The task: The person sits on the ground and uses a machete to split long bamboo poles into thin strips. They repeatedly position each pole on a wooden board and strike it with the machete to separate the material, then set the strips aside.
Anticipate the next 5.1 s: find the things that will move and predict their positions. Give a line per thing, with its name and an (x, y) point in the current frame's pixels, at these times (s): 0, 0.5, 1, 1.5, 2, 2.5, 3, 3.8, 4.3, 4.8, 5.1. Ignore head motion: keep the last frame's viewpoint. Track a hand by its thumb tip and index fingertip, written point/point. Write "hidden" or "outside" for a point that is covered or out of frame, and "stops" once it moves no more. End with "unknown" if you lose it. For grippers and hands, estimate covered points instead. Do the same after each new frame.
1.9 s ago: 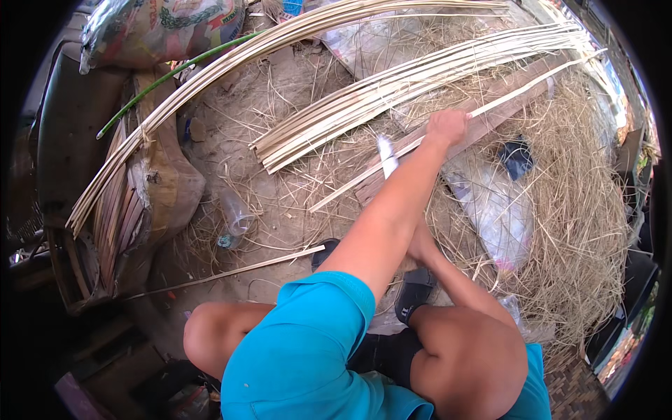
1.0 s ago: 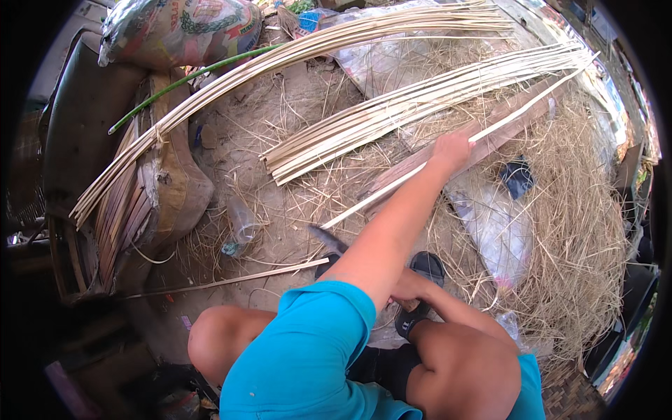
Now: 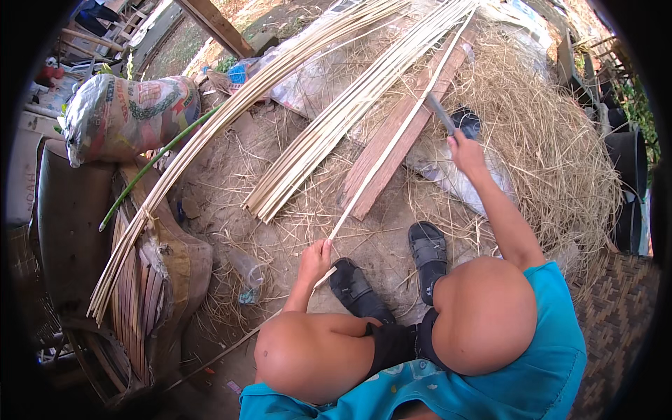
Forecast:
machete with dark handle: (444, 119) (431, 124) (367, 218) (355, 235) (379, 178) (461, 112) (433, 123) (414, 140) (444, 116) (373, 175) (380, 168)
long thin bamboo strip: (403, 128) (410, 130) (395, 132) (403, 131) (376, 164) (378, 162) (395, 157) (390, 155) (385, 151) (367, 167) (364, 176)
left hand: (331, 240)/(328, 249) (334, 242)/(325, 248) (322, 249)/(320, 261) (331, 253)/(323, 260) (293, 288)/(292, 300) (291, 286)/(287, 295) (313, 264)/(311, 272) (310, 270)/(305, 277) (316, 261)/(311, 270) (325, 248)/(324, 262) (318, 256)/(319, 271)
right hand: (439, 154)/(442, 146) (434, 155)/(433, 146) (401, 206)/(400, 191) (396, 220)/(393, 200) (409, 189)/(409, 173) (453, 139)/(456, 137) (442, 151)/(444, 146) (425, 167)/(428, 157) (444, 146)/(448, 140) (402, 188)/(402, 173) (404, 184)/(404, 169)

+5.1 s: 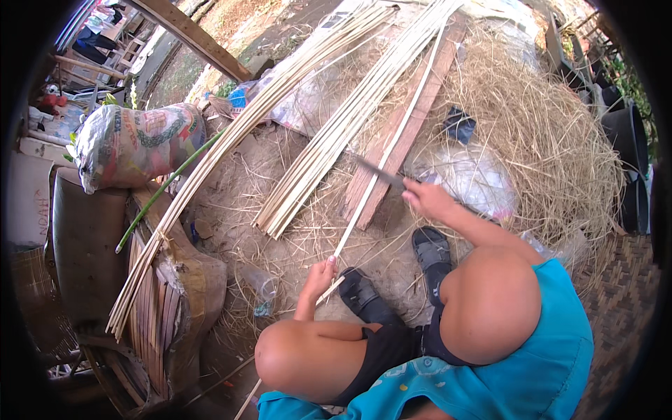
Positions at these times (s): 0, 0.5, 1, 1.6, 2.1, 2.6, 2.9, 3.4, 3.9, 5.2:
machete with dark handle: (385, 175) (372, 222) (370, 229) (426, 124) (440, 109) (406, 153) (407, 157) (378, 209) (388, 181) (366, 220)
long thin bamboo strip: (372, 184) (373, 197) (365, 201) (357, 218) (354, 217) (351, 226) (352, 231) (344, 246) (343, 249) (335, 269)
left hand: (331, 264)/(333, 277) (341, 256)/(335, 261) (338, 250)/(335, 262) (326, 281)/(323, 290) (328, 267)/(324, 276) (328, 257)/(328, 268) (341, 253)/(340, 261) (327, 266)/(327, 275) (342, 259)/(337, 260) (347, 253)/(339, 259)
right hand: (409, 189)/(409, 175) (399, 225)/(396, 209) (417, 195)/(415, 181) (440, 148)/(442, 142) (446, 136)/(450, 130) (416, 177)/(418, 164) (419, 193)/(417, 178) (415, 190)/(412, 175) (416, 197)/(415, 183) (399, 228)/(394, 211)

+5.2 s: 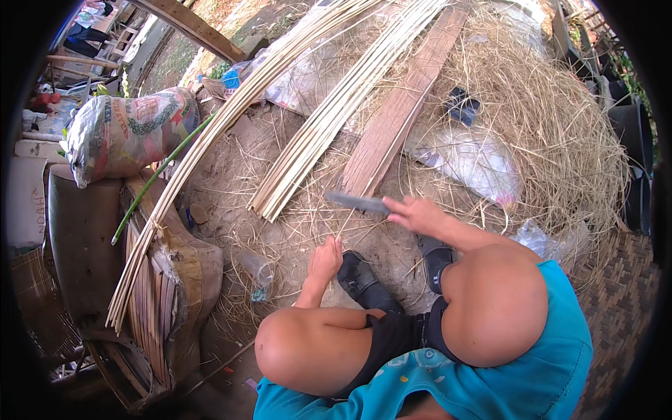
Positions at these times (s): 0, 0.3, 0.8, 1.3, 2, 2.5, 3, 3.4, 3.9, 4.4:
machete with dark handle: (362, 203) (360, 213) (424, 121) (395, 147) (427, 120) (409, 133) (361, 210) (394, 161) (428, 143) (420, 165)
long thin bamboo strip: (331, 253) (330, 249) (324, 258) (326, 246) (314, 256) (321, 258) (327, 256) (318, 256) (285, 306) (297, 308)
left hand: (343, 236)/(335, 243) (339, 237)/(331, 245) (334, 246)/(331, 258) (332, 237)/(330, 256) (331, 235)/(332, 244) (340, 237)/(333, 240) (337, 233)/(334, 242) (335, 231)/(331, 240) (304, 297)/(297, 300) (289, 177)/(285, 177)
right hand: (397, 211)/(392, 194) (397, 205)/(390, 187) (441, 147)/(443, 138) (427, 162)/(426, 150) (437, 155)/(438, 146) (429, 162)/(431, 151) (396, 216)/(391, 199) (426, 170)/(425, 157) (440, 165)/(441, 154) (425, 182)/(425, 175)

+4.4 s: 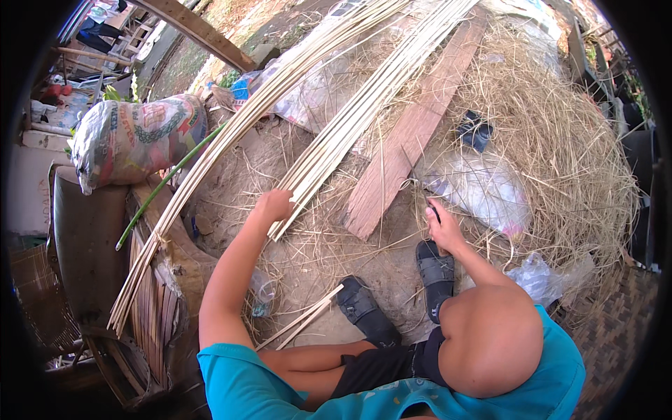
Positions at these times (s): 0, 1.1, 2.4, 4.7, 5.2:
machete with dark handle: (424, 192) (333, 236) (362, 224) (374, 236) (485, 116)
long thin bamboo strip: (354, 115) (335, 75) (407, 132) (415, 137) (413, 134)
left hand: (292, 202)/(287, 201) (351, 68)/(336, 71) (415, 121)/(405, 124) (352, 245)/(354, 256) (332, 261)/(331, 268)
right hand: (429, 211)/(429, 203) (333, 224)/(333, 234) (400, 256)/(398, 249) (415, 219)/(420, 204) (472, 144)/(480, 143)

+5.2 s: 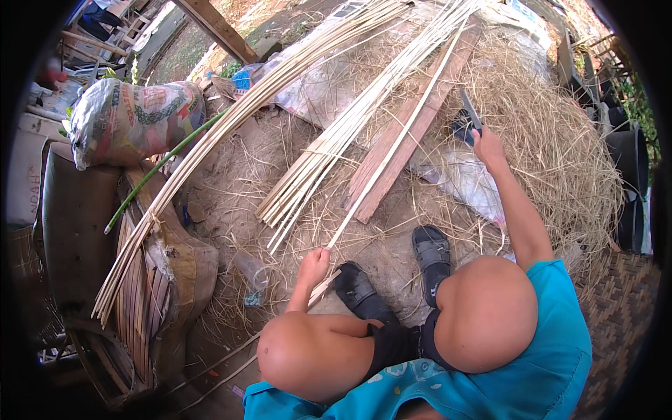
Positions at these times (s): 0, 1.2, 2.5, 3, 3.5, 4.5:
machete with dark handle: (472, 113) (447, 132) (388, 182) (365, 219) (376, 202) (423, 130)
long thin bamboo strip: (406, 128) (383, 144) (396, 147) (386, 155) (385, 161) (393, 155)
left hand: (327, 248)/(325, 256) (328, 265)/(321, 271) (319, 269)/(320, 281) (329, 262)/(325, 267) (330, 250)/(328, 263) (325, 263)/(321, 274)
right hand: (461, 138)/(468, 138) (439, 174)/(441, 167) (432, 161)/(436, 156) (406, 201)/(408, 189) (411, 202)/(413, 190) (434, 159)/(438, 155)

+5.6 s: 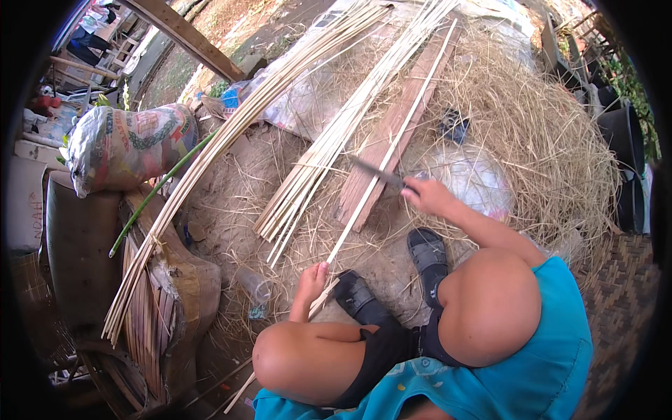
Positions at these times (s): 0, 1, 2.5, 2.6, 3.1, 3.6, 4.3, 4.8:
machete with dark handle: (383, 174) (387, 173) (411, 149) (407, 149) (361, 230) (411, 129) (356, 235) (360, 223)
long thin bamboo strip: (375, 181) (364, 192) (353, 224) (344, 228) (336, 240) (326, 265) (332, 248) (332, 251)
left hand: (322, 265)/(324, 274) (317, 269)/(317, 280) (303, 302)/(306, 307) (315, 277)/(318, 285) (323, 265)/(323, 275) (310, 290)/(308, 302) (333, 257)/(327, 261) (332, 252)/(328, 262)
right hand: (410, 179)/(414, 170) (406, 209)/(407, 196) (424, 168)/(429, 161) (421, 170)/(425, 162) (403, 195)/(403, 180) (430, 138)/(436, 132) (396, 225)/(395, 210) (396, 229)/(396, 215)

